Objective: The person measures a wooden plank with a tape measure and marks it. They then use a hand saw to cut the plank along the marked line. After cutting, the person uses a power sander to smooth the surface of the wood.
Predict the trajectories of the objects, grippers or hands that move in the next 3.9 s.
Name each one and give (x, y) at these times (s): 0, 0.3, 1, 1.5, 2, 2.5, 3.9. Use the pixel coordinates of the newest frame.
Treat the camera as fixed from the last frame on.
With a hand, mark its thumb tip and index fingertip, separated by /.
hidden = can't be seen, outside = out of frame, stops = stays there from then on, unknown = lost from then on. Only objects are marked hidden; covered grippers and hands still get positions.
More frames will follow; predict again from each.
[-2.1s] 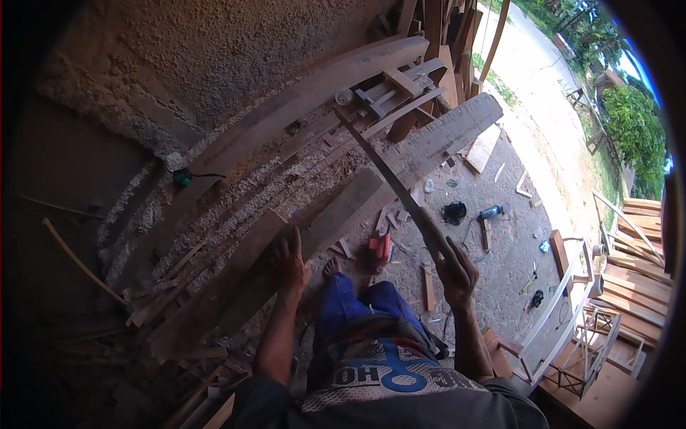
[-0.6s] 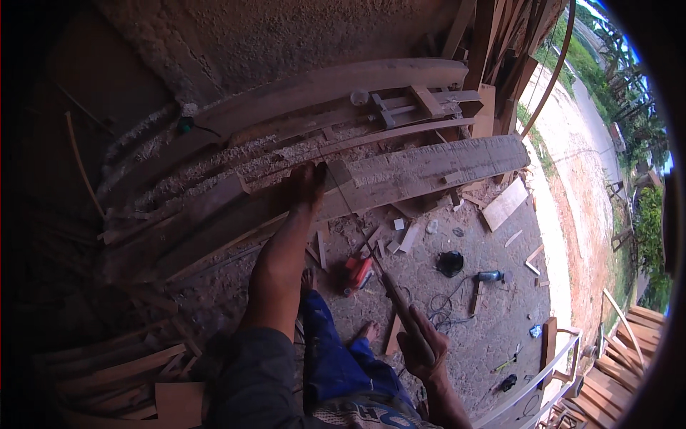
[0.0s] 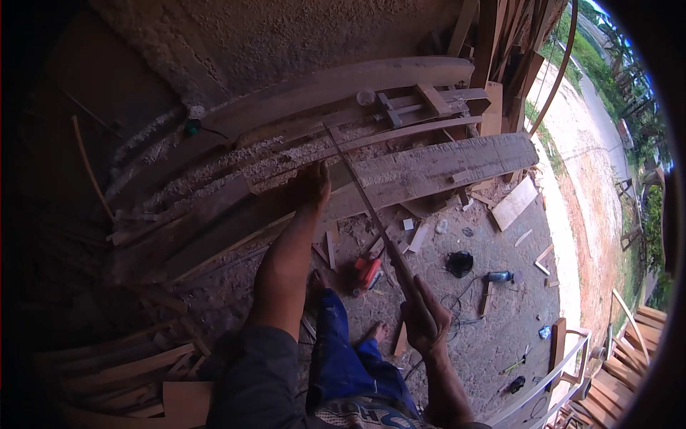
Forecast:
hand saw: (379, 227) (360, 209) (367, 234) (356, 216) (351, 214) (347, 198) (341, 181)
right hand: (403, 306)/(418, 279) (383, 276)/(394, 248) (388, 298)/(399, 271) (380, 288)/(389, 260) (379, 287)/(386, 259) (371, 269)/(379, 240) (358, 234)/(366, 206)

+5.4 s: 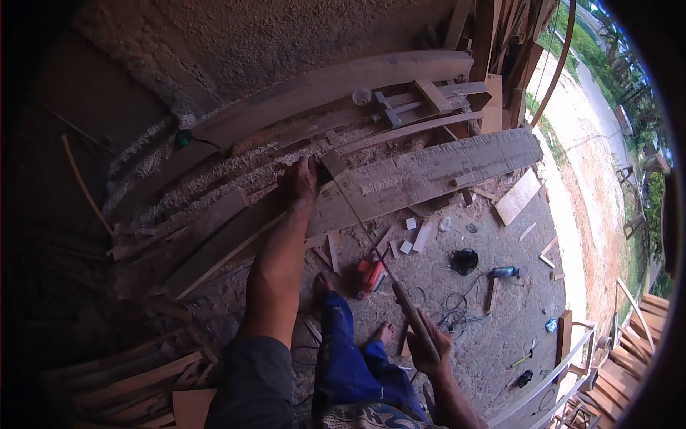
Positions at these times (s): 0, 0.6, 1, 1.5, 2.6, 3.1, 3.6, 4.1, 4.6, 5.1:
hand saw: (381, 260) (351, 212) (343, 175) (364, 219) (351, 205) (346, 186) (337, 171) (339, 176) (344, 177) (343, 182)
long wooden plank: (252, 223) (258, 223) (267, 216) (263, 218) (259, 220) (264, 218) stops
left hand: (315, 159)/(310, 166) (326, 173)/(320, 176) (336, 169)/(328, 173) (322, 166)/(317, 170) (327, 172)/(321, 176) (328, 173)/(324, 174) (330, 168)/(323, 173) stops
right hand: (408, 338)/(419, 316) (379, 271)/(383, 239) (365, 230)/(367, 197) (391, 289)/(396, 258) (377, 264)/(380, 234) (373, 252)/(376, 222) (358, 231)/(362, 200) (363, 232)/(364, 203) stops

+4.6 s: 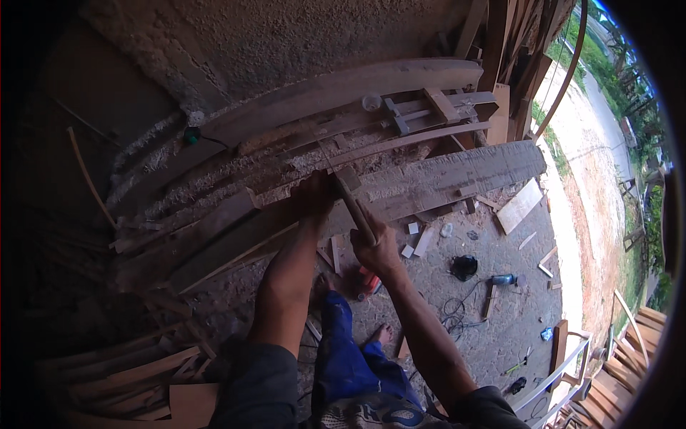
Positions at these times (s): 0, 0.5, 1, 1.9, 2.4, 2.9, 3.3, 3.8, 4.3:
hand saw: (342, 189) (341, 193) (377, 263) (352, 211) (356, 217) (384, 219) (515, 149) (499, 151) (498, 164)
long wooden plank: (264, 222) (261, 223) (251, 230) (251, 227) (246, 229) (251, 224) (251, 230) (256, 235) (248, 245)
left hand: (325, 175)/(319, 179) (322, 175)/(317, 179) (312, 169)/(306, 177) (308, 172)/(303, 177) (305, 169)/(302, 174) (311, 171)/(306, 178) (314, 172)/(308, 180) (316, 176)/(311, 182) (324, 213)/(318, 184)
right hand: (362, 245)/(365, 215) (360, 245)/(363, 213) (409, 334)/(416, 309) (367, 269)/(370, 237) (369, 275)/(374, 241) (385, 274)/(394, 251) (477, 185)/(482, 168) (458, 189)/(463, 166) (420, 261)/(423, 251)

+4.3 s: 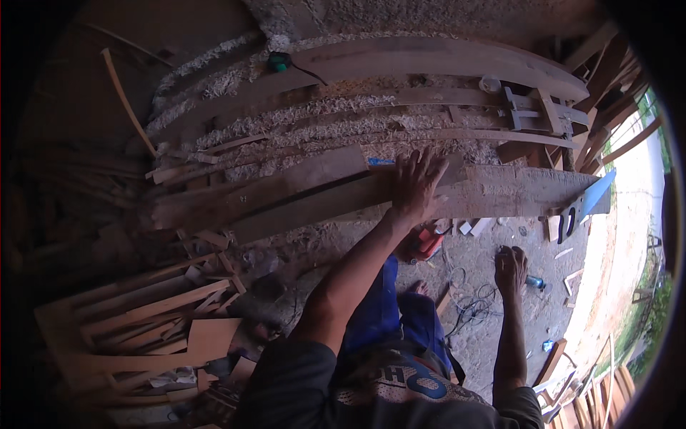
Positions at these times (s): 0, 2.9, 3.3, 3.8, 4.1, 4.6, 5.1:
long wooden plank: (338, 199) (275, 211) (275, 211) (252, 200) (210, 207) (213, 234) (179, 242)
red power sander: (427, 242) (359, 271) (361, 251) (400, 207) (347, 199) (308, 193) (308, 191)
left hand: (434, 188)/(439, 159) (408, 349)/(406, 347) (331, 278)/(323, 275) (282, 162)/(250, 195) (244, 198)/(210, 213) (223, 243)/(228, 233) (162, 255)/(162, 242)
right hand: (497, 256)/(502, 247) (389, 283)/(380, 261) (396, 266)/(388, 243) (428, 225)/(428, 205) (380, 220)/(381, 203) (335, 205)/(330, 189) (325, 204)/(322, 186)

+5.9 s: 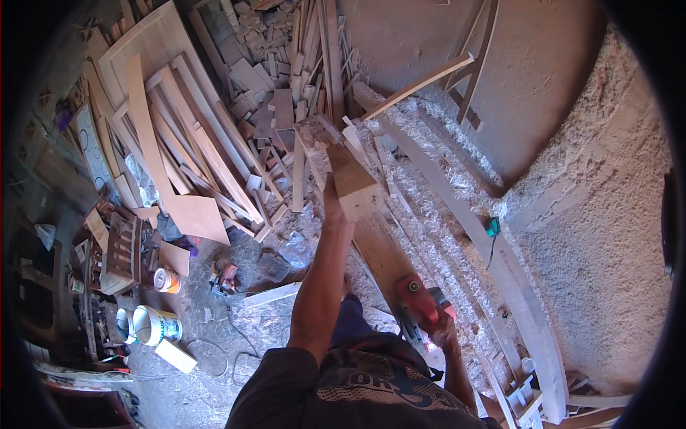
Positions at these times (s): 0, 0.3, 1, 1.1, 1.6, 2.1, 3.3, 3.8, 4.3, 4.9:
long wooden plank: (352, 180) (336, 178) (358, 217) (363, 223) (368, 236) (356, 230) (358, 213) (352, 213) (355, 219) (365, 233)
red power sander: (421, 306) (420, 306) (435, 319) (438, 317) (412, 292) (407, 290) (372, 240) (375, 249) (406, 285) (361, 216)
left hand: (332, 172)/(348, 165) (320, 166)/(331, 159) (378, 255)/(359, 248) (388, 254)/(363, 240) (368, 220)/(353, 205) (338, 205)/(339, 199) (339, 208)/(342, 198) (345, 187)/(343, 190) (343, 184)/(338, 189) (402, 331)/(400, 323)
right hand: (418, 321)/(425, 307) (417, 323)/(425, 306) (432, 336)/(441, 332) (435, 335)/(442, 332) (424, 304)/(419, 309) (416, 303)/(417, 304) (369, 239)/(374, 232) (376, 249)/(381, 251) (416, 301)/(416, 288) (370, 220)/(359, 205)

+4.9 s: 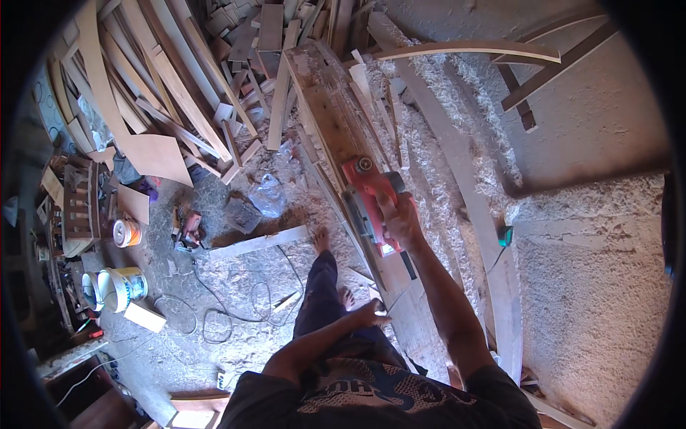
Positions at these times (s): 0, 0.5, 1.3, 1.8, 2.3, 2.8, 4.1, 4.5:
long wooden plank: (359, 198) (353, 180) (349, 171) (351, 177) (355, 173) (357, 179) (362, 195) (362, 195)
red power sander: (374, 204) (339, 125) (326, 110) (329, 125) (329, 115) (333, 117) (353, 138) (405, 274)
left hand: (388, 318)/(385, 306) (384, 262)/(349, 244) (394, 268)/(363, 239) (393, 265)/(362, 242) (396, 268)/(366, 239) (396, 270)/(366, 244) (374, 261)/(366, 249) (359, 273)/(349, 259)
right hand: (383, 209)/(375, 191) (337, 98)/(337, 116) (321, 84)/(326, 104) (327, 104)/(334, 125) (327, 89)/(333, 109) (328, 94)/(330, 113) (352, 114)/(349, 126) (412, 289)/(410, 280)

